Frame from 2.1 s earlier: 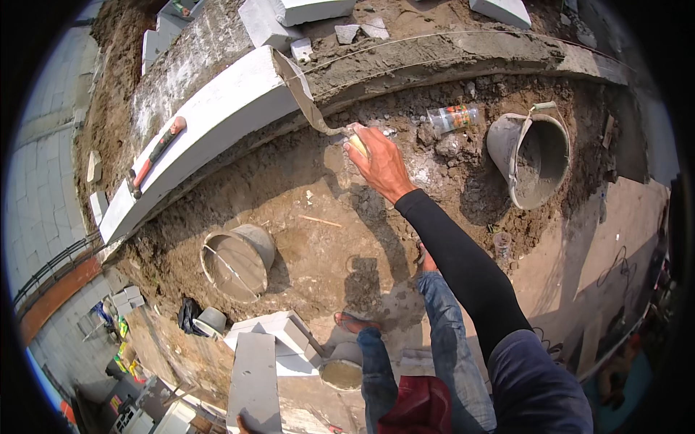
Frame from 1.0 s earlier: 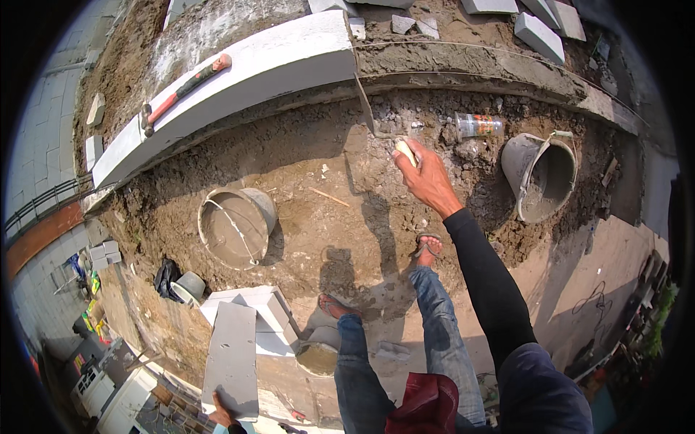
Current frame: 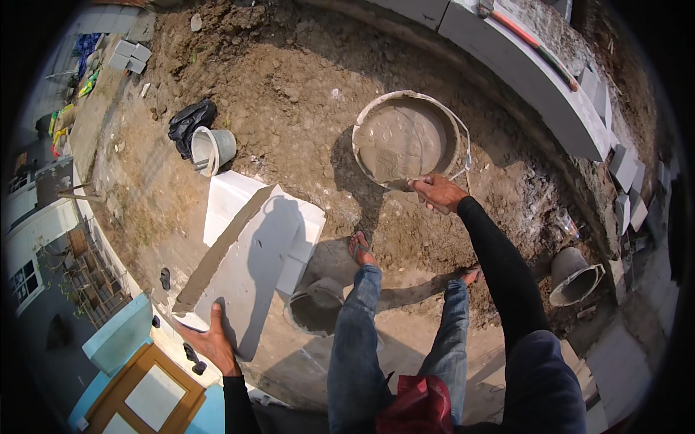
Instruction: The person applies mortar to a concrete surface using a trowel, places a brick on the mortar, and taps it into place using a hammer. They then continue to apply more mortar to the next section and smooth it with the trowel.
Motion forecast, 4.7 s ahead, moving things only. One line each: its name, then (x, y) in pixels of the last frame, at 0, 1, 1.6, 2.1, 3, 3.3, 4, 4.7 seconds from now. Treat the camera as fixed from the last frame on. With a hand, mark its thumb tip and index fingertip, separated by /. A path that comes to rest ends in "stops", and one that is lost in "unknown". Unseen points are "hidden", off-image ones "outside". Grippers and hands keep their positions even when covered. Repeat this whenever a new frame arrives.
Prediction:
trowel with wooden handle: (400, 177) (587, 200) (582, 157) (579, 190) (586, 164) (558, 229) (422, 232) (383, 199)
large white concrete block: (239, 266) (283, 268) (286, 273) (281, 270) (281, 264) (295, 239) (237, 276) (248, 258)
left hand: (214, 305)/(176, 311) (255, 304)/(254, 292) (249, 311)/(272, 302) (249, 304)/(259, 292) (283, 284)/(260, 270) (310, 261)/(277, 247) (209, 308)/(180, 310) (219, 310)/(209, 305)
right hand: (412, 183)/(413, 190) (574, 214)/(566, 208) (576, 169)/(574, 167) (562, 204)/(564, 200) (584, 172)/(579, 171) (538, 244)/(535, 240) (426, 266)/(424, 269) (422, 253)/(423, 270)

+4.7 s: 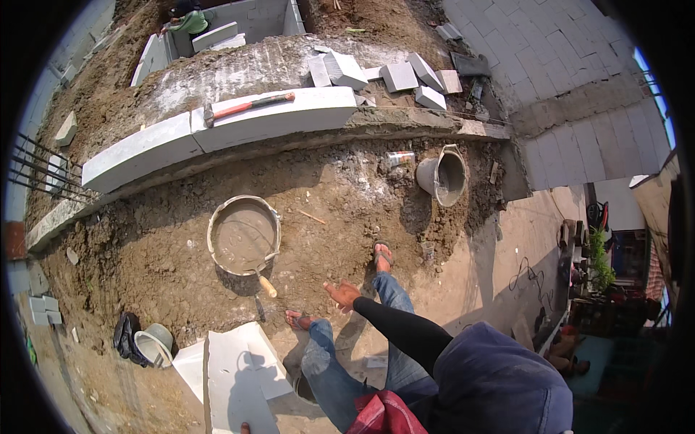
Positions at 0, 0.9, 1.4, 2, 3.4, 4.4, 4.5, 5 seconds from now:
large white concrete block: (237, 385) (333, 373) (494, 279) (509, 235) (497, 101) (399, 100) (397, 103) (395, 107)
left hand: (252, 430)/outside (297, 390)/(287, 385) (470, 311)/(447, 309) (525, 233)/(498, 245) (472, 111)/(475, 69) (363, 108)/(372, 81) (362, 107)/(370, 83) (360, 110)/(355, 99)
right hand: (323, 284)/(341, 292) (521, 228)/(526, 217) (446, 312)/(460, 283) (469, 280)/(480, 255) (534, 127)/(520, 98) (439, 107)/(422, 85) (437, 107)/(419, 86) (429, 113)/(413, 92)

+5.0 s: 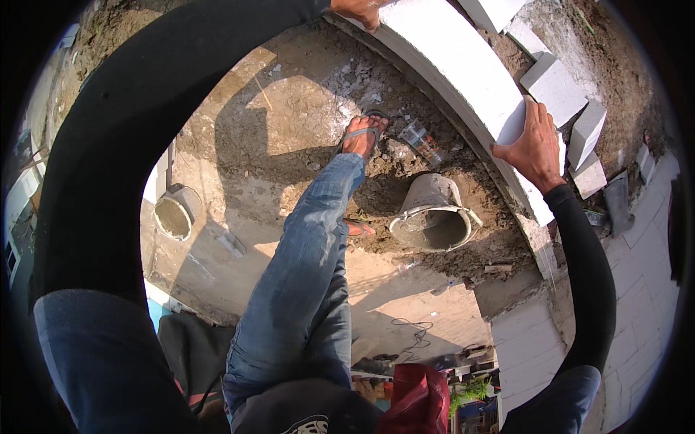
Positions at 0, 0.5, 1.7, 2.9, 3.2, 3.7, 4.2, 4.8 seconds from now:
large white concrete block: (462, 74) (479, 87) (495, 115) stops
red-handled hammer: outside outside outside outside outside outside (305, 153) (369, 296)
left hand: (399, 19)/outside (362, 112)/(370, 113) (277, 252)/(277, 250) (259, 206)/(221, 169) (245, 178)/(217, 156) (247, 153)/(227, 138) (251, 128)/(237, 118) (260, 147)/(263, 101)
right hand: (502, 146)/(526, 99) (500, 141)/(528, 95) (469, 147)/(520, 135) (372, 243)/(392, 227) outside outside (282, 217)/(301, 196) (352, 291)/(343, 286)

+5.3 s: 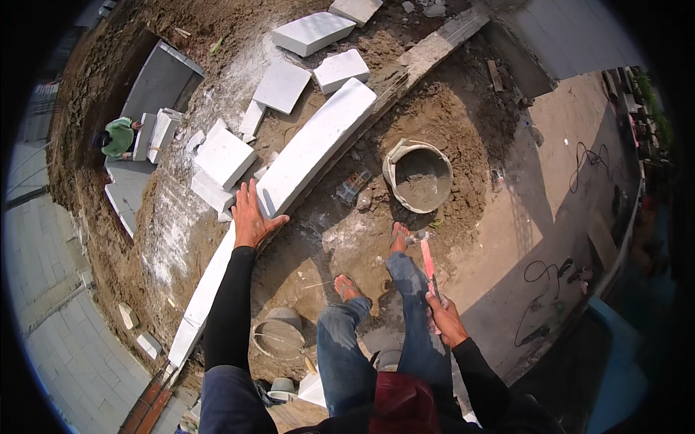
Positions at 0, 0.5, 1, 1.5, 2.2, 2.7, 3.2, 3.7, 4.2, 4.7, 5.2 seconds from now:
large white concrete block: (317, 144) (317, 144) (302, 151) (295, 165) (302, 160) stops
red-handled hammer: (430, 271) (424, 179) (382, 172) (331, 190) (311, 186) (308, 202) (282, 226) (289, 222) (295, 218) (300, 216) (292, 211)
left hand: (285, 217)/(251, 179) (281, 213)/(252, 170) (279, 200)/(256, 162) (280, 201)/(258, 165) (288, 193)/(263, 155) (245, 219)/(242, 206) (242, 214)/(241, 204) (246, 212)/(244, 204) (244, 217)/(242, 207) (243, 215)/(241, 206) (249, 223)/(233, 203)
right hand: (429, 294)/(429, 303) (431, 218)/(435, 215) (395, 188)/(396, 172) (349, 203)/(356, 191) (347, 208)/(356, 205) (335, 221)/(345, 216) (318, 246)/(323, 240) (326, 242)/(332, 235) (333, 239)/(334, 229) (335, 237)/(340, 229) (330, 228)/(335, 222)

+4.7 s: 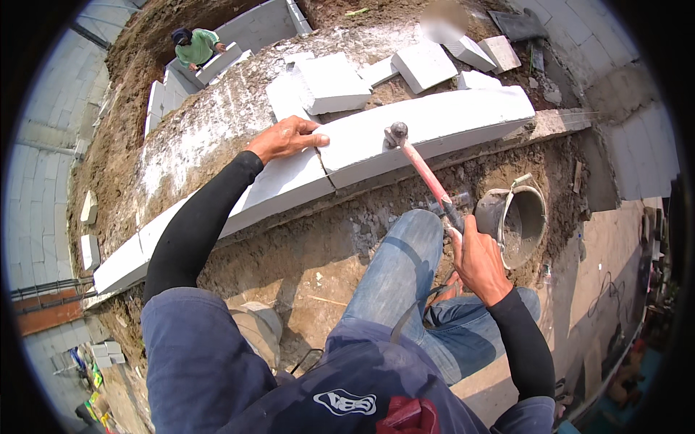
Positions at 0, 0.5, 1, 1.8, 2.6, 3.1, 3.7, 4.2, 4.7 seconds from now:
large white concrete block: (429, 130) (429, 130) (429, 130) (429, 130) (429, 130) (429, 130) (429, 130) (429, 130) (445, 129)
red-handled hammer: (426, 176) (421, 162) (421, 159) (402, 120) (435, 153) (464, 143) (570, 101) (538, 131) (556, 101)
left hand: (328, 142)/(322, 138) (326, 157)/(311, 130) (328, 160)/(310, 133) (325, 184)/(314, 129) (325, 183)/(316, 129) (316, 180)/(309, 127) (311, 181)/(309, 127) (357, 175)/(338, 107) (386, 152)/(387, 98)
right hand: (454, 230)/(462, 223) (454, 214)/(461, 211) (447, 215)/(457, 213) (430, 212)/(441, 204) (466, 199)/(469, 202) (491, 191)/(498, 195) (573, 146)/(569, 159) (546, 164)/(550, 175) (555, 146)/(557, 160)

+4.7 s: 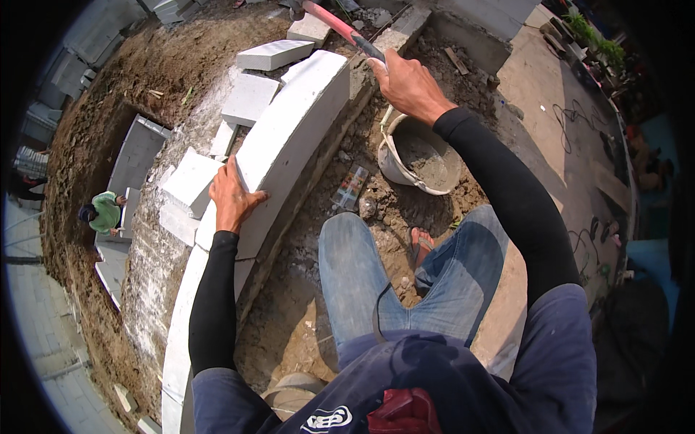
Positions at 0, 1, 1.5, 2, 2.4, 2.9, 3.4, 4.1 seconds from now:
large white concrete block: (288, 141) (288, 141) (286, 145) (268, 153) (253, 179) stops
red-handled hammer: (342, 30) (341, 55) (331, 109) (308, 135) (257, 156) (244, 222) (230, 213) (202, 188)
left hand: (265, 197)/(233, 158) (265, 196)/(232, 157) (268, 195)/(236, 155) (265, 207)/(228, 162) (221, 240)/(209, 226) stops
right hand: (373, 66)/(392, 73) (372, 68)/(394, 80) (367, 135)/(387, 137) (353, 158)/(372, 154) (322, 171)/(336, 174) (304, 240)/(311, 226) (290, 229)/(303, 220) (254, 227)/(270, 214)

